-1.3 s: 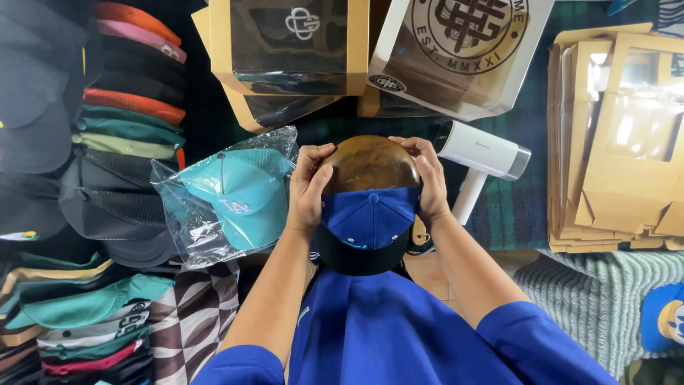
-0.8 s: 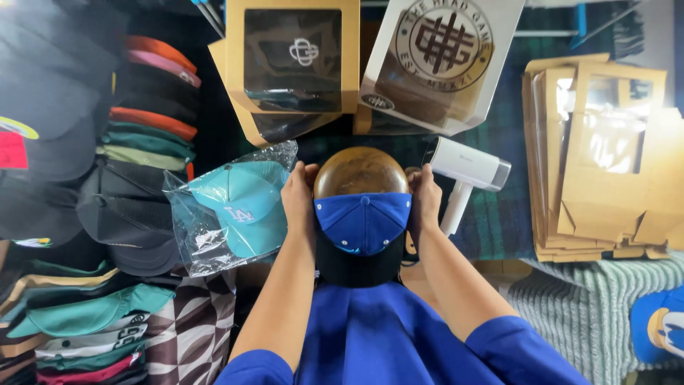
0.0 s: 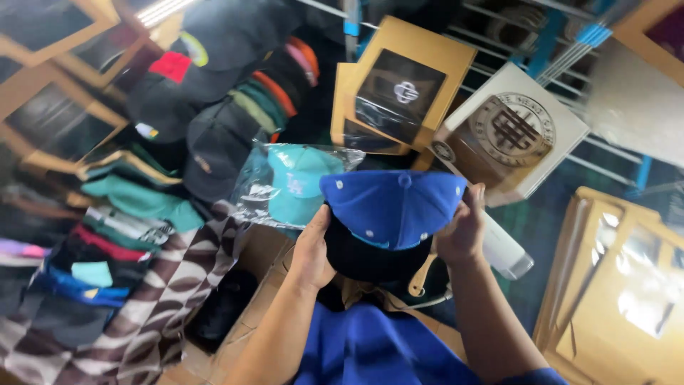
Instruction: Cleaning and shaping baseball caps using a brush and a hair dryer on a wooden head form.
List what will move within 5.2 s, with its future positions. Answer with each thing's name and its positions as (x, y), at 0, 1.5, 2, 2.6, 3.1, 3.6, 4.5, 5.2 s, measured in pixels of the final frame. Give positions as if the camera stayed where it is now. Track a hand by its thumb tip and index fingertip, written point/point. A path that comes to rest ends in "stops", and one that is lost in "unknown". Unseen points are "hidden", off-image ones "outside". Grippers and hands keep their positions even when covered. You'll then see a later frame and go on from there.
blue baseball cap with black brim: (389, 219) (31, 339) (62, 321) (69, 309) (39, 317) hidden hidden hidden
left hand: (328, 211)/(349, 203) (38, 363)/(32, 361) (86, 341)/(62, 344) (91, 339)/(70, 334) (32, 318)/(36, 309) (235, 226)/(244, 219) (543, 383)/outside outside
right hand: (482, 190)/(439, 180) (35, 317)/(42, 300) (62, 312)/(47, 304) (73, 305)/(61, 302) (115, 290)/(107, 281) (371, 270)/(373, 256) outside outside

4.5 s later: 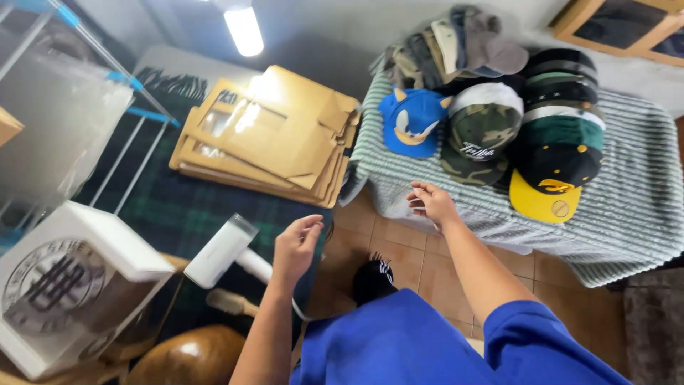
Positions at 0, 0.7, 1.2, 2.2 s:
blue Sonic the Hedgehog cap: (413, 122) (415, 127) (399, 135) (203, 370)
left hand: (318, 227)/(320, 217) (400, 131)/(384, 129) (377, 160)/(380, 155) outside
right hand: (416, 191)/(413, 185) (428, 150)/(435, 156) (412, 136)/(403, 139) (238, 310)/(241, 308)

